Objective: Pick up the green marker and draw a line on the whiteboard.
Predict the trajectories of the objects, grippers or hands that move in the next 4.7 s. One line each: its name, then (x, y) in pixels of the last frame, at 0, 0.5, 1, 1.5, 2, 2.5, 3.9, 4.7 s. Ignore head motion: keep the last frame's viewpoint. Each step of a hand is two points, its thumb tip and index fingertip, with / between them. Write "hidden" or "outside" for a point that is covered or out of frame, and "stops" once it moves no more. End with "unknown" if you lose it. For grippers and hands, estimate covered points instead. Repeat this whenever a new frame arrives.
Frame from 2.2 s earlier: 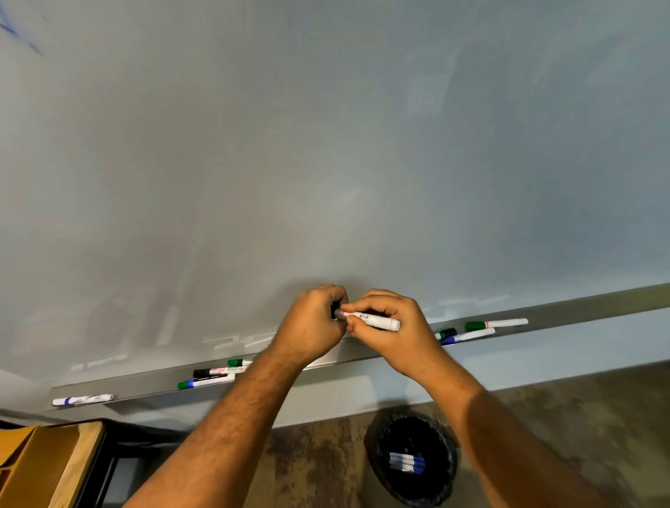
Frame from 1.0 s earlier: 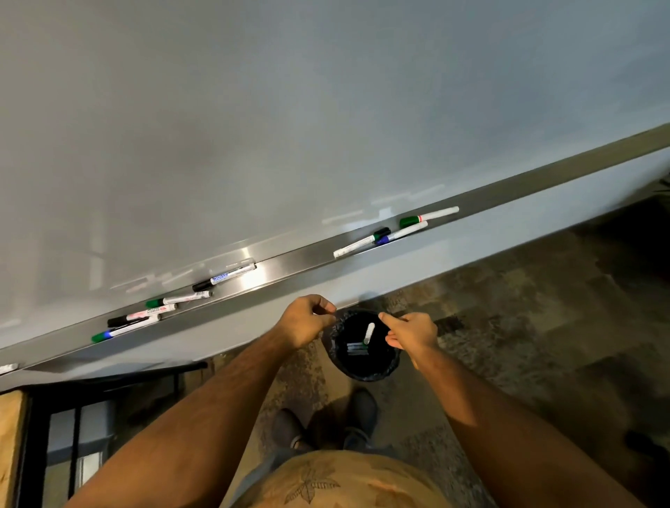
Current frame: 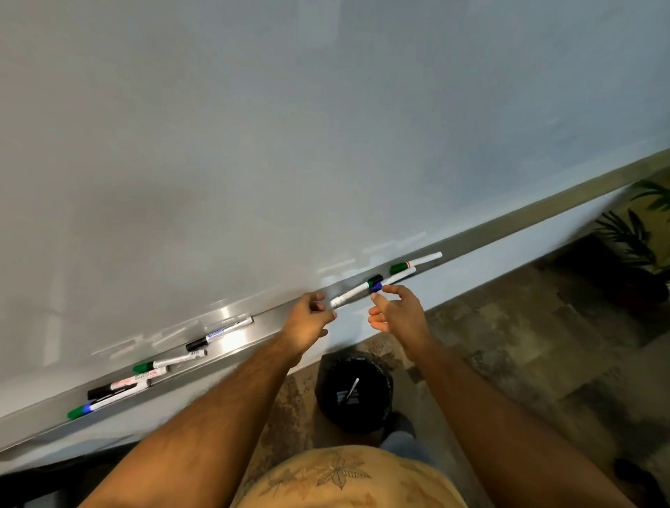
green-tipped marker with black label: (356, 290) (364, 288) (350, 304) (319, 327) (180, 369) outside outside outside
black marker cap: (376, 280) (378, 280) (368, 307) (308, 358) (163, 343) outside hidden hidden
left hand: (333, 314)/(324, 298) (341, 307)/(338, 301) (320, 307)/(313, 311) (290, 355)/(296, 343) (171, 369)/(162, 375) outside unknown
right hand: (375, 294)/(381, 291) (376, 289)/(383, 279) (364, 301)/(366, 301) (305, 349)/(301, 344) (183, 348)/(157, 365) outside outside outside

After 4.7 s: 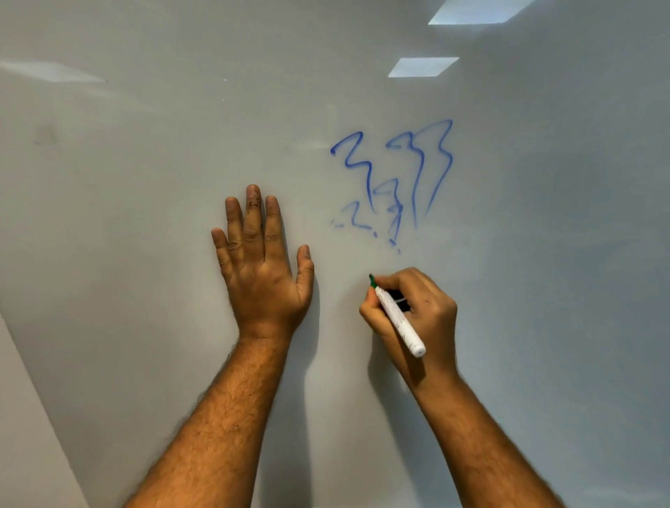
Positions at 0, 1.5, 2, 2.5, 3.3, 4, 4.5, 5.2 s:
green-tipped marker with black label: (398, 316) (364, 302) (422, 298) (398, 325) (388, 346) (483, 369) (540, 374) (576, 387)
black marker cap: hidden hidden hidden hidden hidden (429, 361) (501, 374) (544, 370)
left hand: (297, 244)/(261, 200) (298, 263)/(267, 220) (297, 265)/(270, 222) (295, 267)/(268, 224) (272, 292)/(290, 255) (437, 372)/(429, 304) (506, 384)/(514, 307) (545, 375)/(532, 359)
right hand: (374, 289)/(378, 291) (347, 267)/(351, 277) (409, 268)/(413, 278) (376, 296)/(383, 306) (366, 325)/(369, 319) (476, 356)/(465, 359) (540, 365)/(532, 369) (583, 384)/(587, 380)

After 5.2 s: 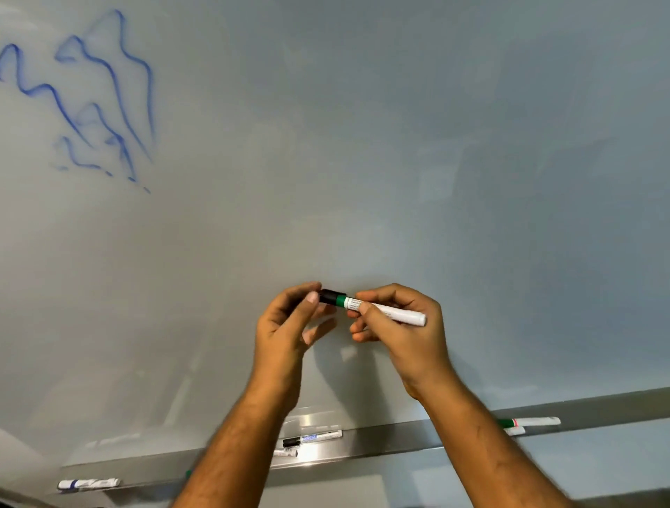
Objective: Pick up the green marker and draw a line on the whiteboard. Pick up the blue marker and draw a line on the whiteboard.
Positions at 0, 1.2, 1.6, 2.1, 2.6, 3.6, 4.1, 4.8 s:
green-tipped marker with black label: (377, 309) (435, 478) outside outside outside outside hidden hidden
white marker with blue tip: (514, 430) (514, 430) (514, 430) (514, 430) (514, 430) (473, 434) (406, 472) (200, 402)
left hand: (325, 302)/(324, 287) (409, 464)/(406, 471) outside outside (461, 485)/(460, 483) (444, 440)/(445, 437) (377, 461)/(376, 457) (183, 395)/(179, 377)
right hand: (358, 308)/(356, 304) (466, 491)/(464, 486) outside outside (505, 478)/(504, 483) (489, 429)/(498, 437) (390, 462)/(387, 466) (187, 394)/(180, 385)

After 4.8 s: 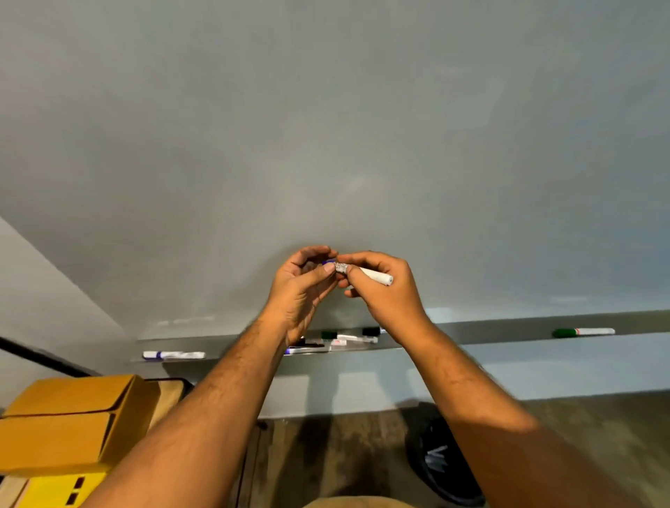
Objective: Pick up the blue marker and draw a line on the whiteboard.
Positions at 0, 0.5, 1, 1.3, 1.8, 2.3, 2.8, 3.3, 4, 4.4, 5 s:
white marker with blue tip: (360, 272) (298, 48) outside (300, 89) outside (311, 74) (340, 56) (383, 62) (341, 76) (413, 73) (363, 137)
left hand: (330, 267)/(327, 250) (220, 7)/outside outside outside outside outside outside outside outside outside outside
right hand: (344, 265)/(335, 255) (264, 14)/outside outside (283, 49)/(273, 44) outside (274, 13)/(276, 16) outside/(308, 6) outside/(350, 8) (306, 12)/(307, 25) outside/(387, 3) (334, 73)/(335, 79)

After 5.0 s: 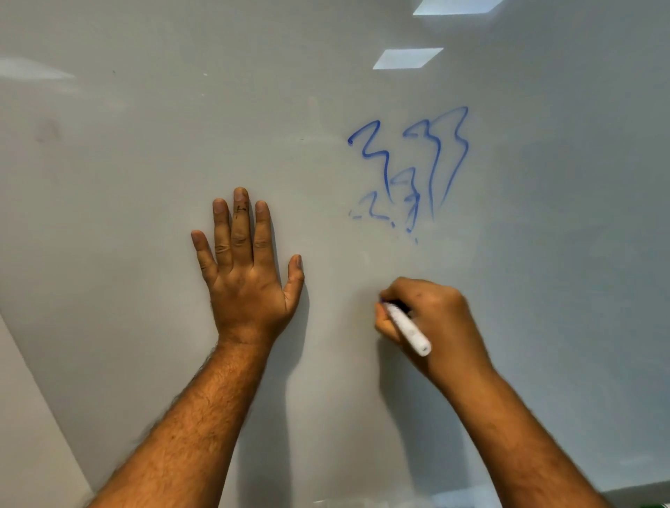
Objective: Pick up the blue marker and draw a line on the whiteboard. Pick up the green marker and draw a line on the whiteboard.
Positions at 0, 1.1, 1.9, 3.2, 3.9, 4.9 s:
white marker with blue tip: (405, 327) (467, 407) outside outside stops
left hand: (292, 251)/(252, 202) (395, 396)/(385, 360) outside outside (648, 503)/(631, 496) outside
right hand: (386, 293)/(389, 299) (474, 409)/(458, 404) outside outside outside outside

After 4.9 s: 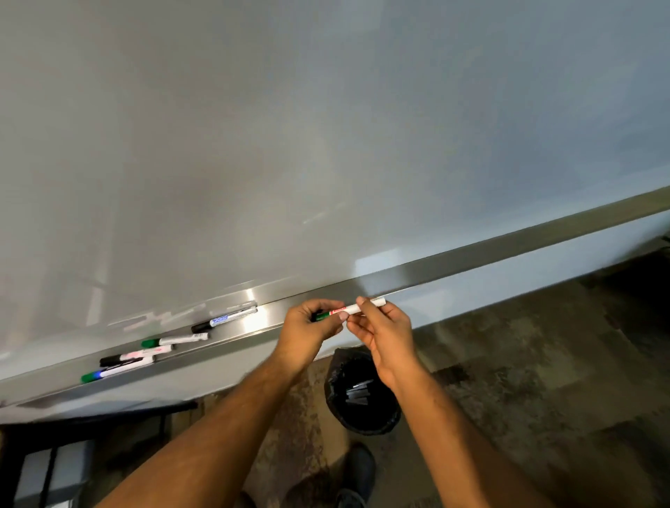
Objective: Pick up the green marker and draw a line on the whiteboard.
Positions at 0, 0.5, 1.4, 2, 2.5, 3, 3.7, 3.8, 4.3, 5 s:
green marker with red label: (350, 309) (210, 328) hidden hidden hidden outside outside outside outside outside
left hand: (346, 316)/(344, 309) (173, 345)/(182, 346) unknown
right hand: (358, 304)/(356, 305) (192, 329)/(181, 336) unknown

